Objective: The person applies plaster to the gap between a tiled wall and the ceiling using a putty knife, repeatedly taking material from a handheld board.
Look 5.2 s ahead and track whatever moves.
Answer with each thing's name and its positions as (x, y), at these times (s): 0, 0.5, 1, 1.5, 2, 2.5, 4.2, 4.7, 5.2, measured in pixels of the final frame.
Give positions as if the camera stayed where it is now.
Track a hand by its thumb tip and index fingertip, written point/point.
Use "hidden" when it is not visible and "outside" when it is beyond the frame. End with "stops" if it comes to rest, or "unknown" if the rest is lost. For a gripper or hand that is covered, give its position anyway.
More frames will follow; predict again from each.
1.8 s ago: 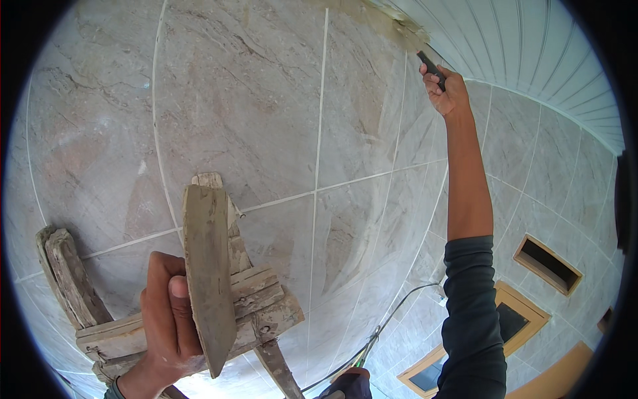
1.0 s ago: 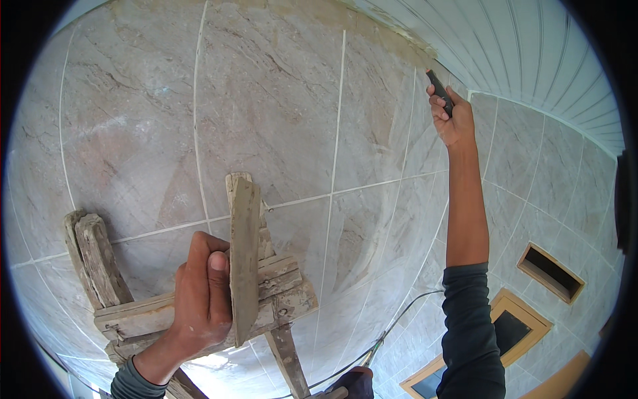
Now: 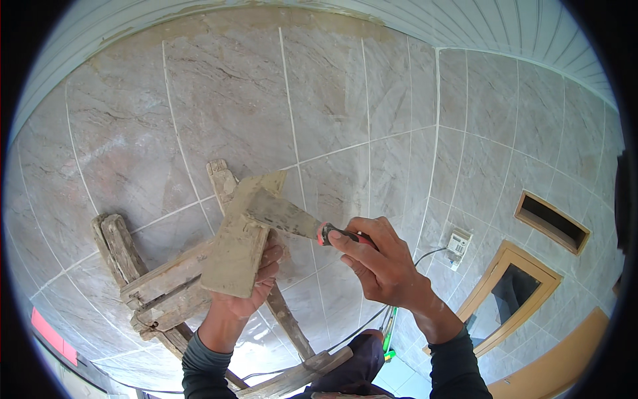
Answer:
putty knife with black and red handle: (317, 230) (373, 203) (393, 61) (380, 36) (287, 31) (177, 53) (370, 23) (390, 39) (398, 60)
plaster-covered rectangular hand board: (242, 234) (199, 220) (153, 229) (163, 244) (163, 235) (151, 235) (158, 240) stops
left hand: (234, 237)/(264, 227) (200, 227)/(214, 219) (145, 234)/(163, 226) (154, 244)/(170, 236) (158, 239)/(175, 231) (147, 241)/(163, 230) (154, 242)/(168, 227) (158, 238)/(172, 227) (155, 250)/(165, 231)
right hand: (351, 257)/(336, 235) (398, 232)/(391, 207) (396, 67)/(390, 69) (378, 38)/(376, 40) (283, 39)/(276, 41) (175, 74)/(174, 67) (388, 24)/(376, 27) (402, 45)/(394, 43) (397, 65)/(394, 64)

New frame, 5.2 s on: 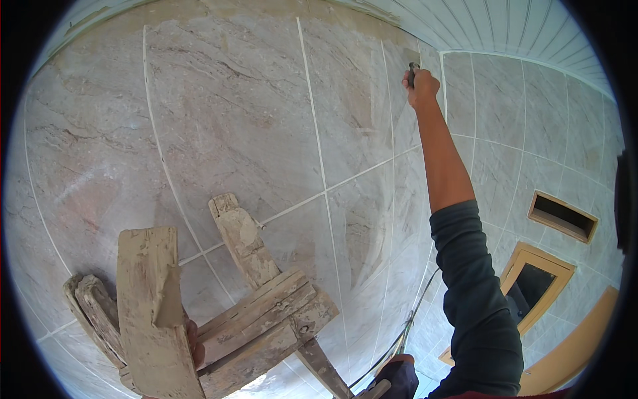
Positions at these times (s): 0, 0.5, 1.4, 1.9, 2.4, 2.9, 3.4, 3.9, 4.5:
putty knife with black and red handle: (414, 66) (416, 49) (414, 51) (365, 35) (232, 25) (383, 49) (342, 29) (343, 11) (361, 28)
plaster-covered rectangular hand board: (155, 314) (153, 314) (155, 315) (162, 317) (154, 318) (161, 312) (163, 311) (167, 310) (175, 303)
left hand: (153, 331)/(162, 301) (158, 332)/(162, 300) (139, 323)/(150, 292) (156, 317)/(174, 299) (147, 316)/(161, 303) (153, 321)/(171, 305) (149, 316)/(170, 302) (157, 318)/(174, 307) (160, 315)/(178, 304)
right hand: (413, 71)/(410, 70) (430, 57)/(419, 54) (409, 56)/(409, 60) (356, 47)/(356, 42) (234, 59)/(239, 56) (378, 59)/(376, 58) (362, 35)/(350, 39) (365, 13)/(347, 14) (351, 35)/(354, 35)

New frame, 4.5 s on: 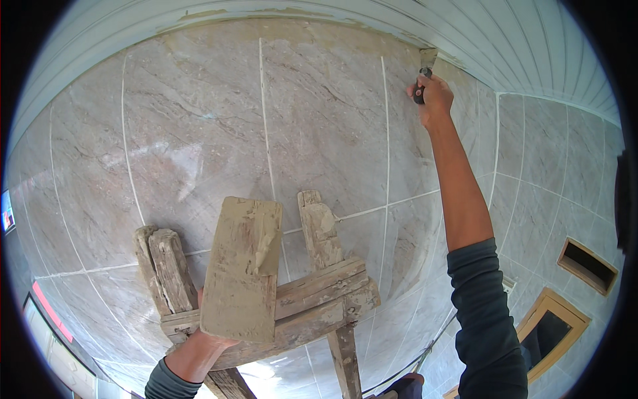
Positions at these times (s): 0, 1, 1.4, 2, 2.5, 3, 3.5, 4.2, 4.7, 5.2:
putty knife with black and red handle: (426, 71) (237, 75) (366, 99) (358, 106) (383, 86) (403, 75) (437, 75) (440, 89) (444, 70) (463, 94)
plaster-covered rectangular hand board: (242, 269) (221, 261) (221, 262) (223, 264) (221, 265) (220, 264) (223, 263) stops
left hand: (225, 276)/(243, 271) (209, 270)/(231, 256) (209, 275)/(233, 259) (212, 274)/(234, 263) (216, 273)/(233, 260) (213, 274)/(233, 258) (219, 272)/(235, 251) (222, 273)/(236, 254) (220, 278)/(232, 260) (219, 270)/(233, 254)
right hand: (418, 76)/(420, 76) (233, 109)/(245, 87) (383, 114)/(369, 108) (376, 119)/(362, 119) (399, 93)/(386, 91) (414, 83)/(402, 83) (450, 83)/(441, 82) (451, 92)/(442, 91) (458, 77)/(446, 72) (468, 98)/(463, 97)

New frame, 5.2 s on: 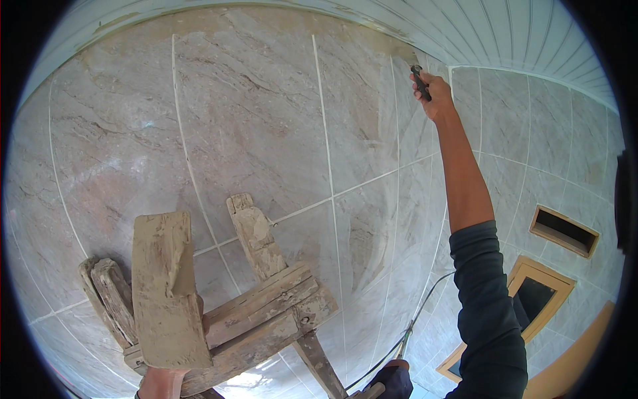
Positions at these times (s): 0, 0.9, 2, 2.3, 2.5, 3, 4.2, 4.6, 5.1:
putty knife with black and red handle: (415, 69) (312, 41) (398, 44) (373, 59) (368, 43) (380, 82) (175, 48) (57, 75) (105, 58)
left hand: (161, 296)/(173, 275) (163, 299)/(177, 285) (158, 299)/(173, 281) (157, 295)/(170, 281) (154, 296)/(170, 284) (164, 300)/(178, 286) (161, 289)/(183, 273) (156, 299)/(188, 274) (145, 302)/(182, 275)
right hand: (421, 73)/(414, 72) (301, 53)/(308, 41) (414, 48)/(400, 47) (390, 63)/(375, 62) (383, 45)/(369, 46) (403, 92)/(384, 89) (195, 56)/(190, 36) (70, 61)/(68, 61) (125, 59)/(108, 55)

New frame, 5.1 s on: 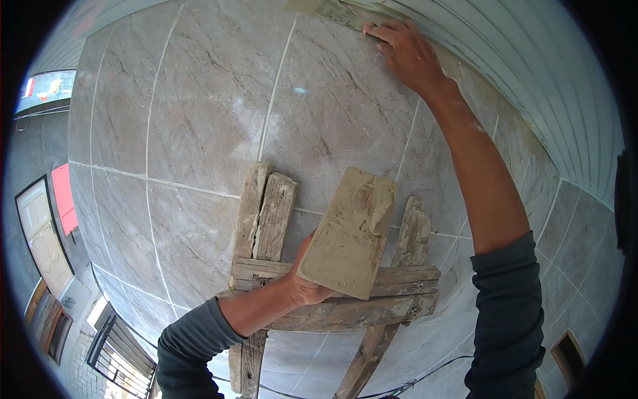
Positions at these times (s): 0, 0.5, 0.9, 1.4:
putty knife with black and red handle: (366, 27) (376, 40) (343, 55) outside
left hand: (323, 229)/(363, 227) (334, 227)/(364, 224) (331, 227)/(361, 222) (349, 230)/(373, 215)
right hand: (383, 43)/(370, 28) (394, 59)/(388, 44) (354, 70)/(360, 55) outside

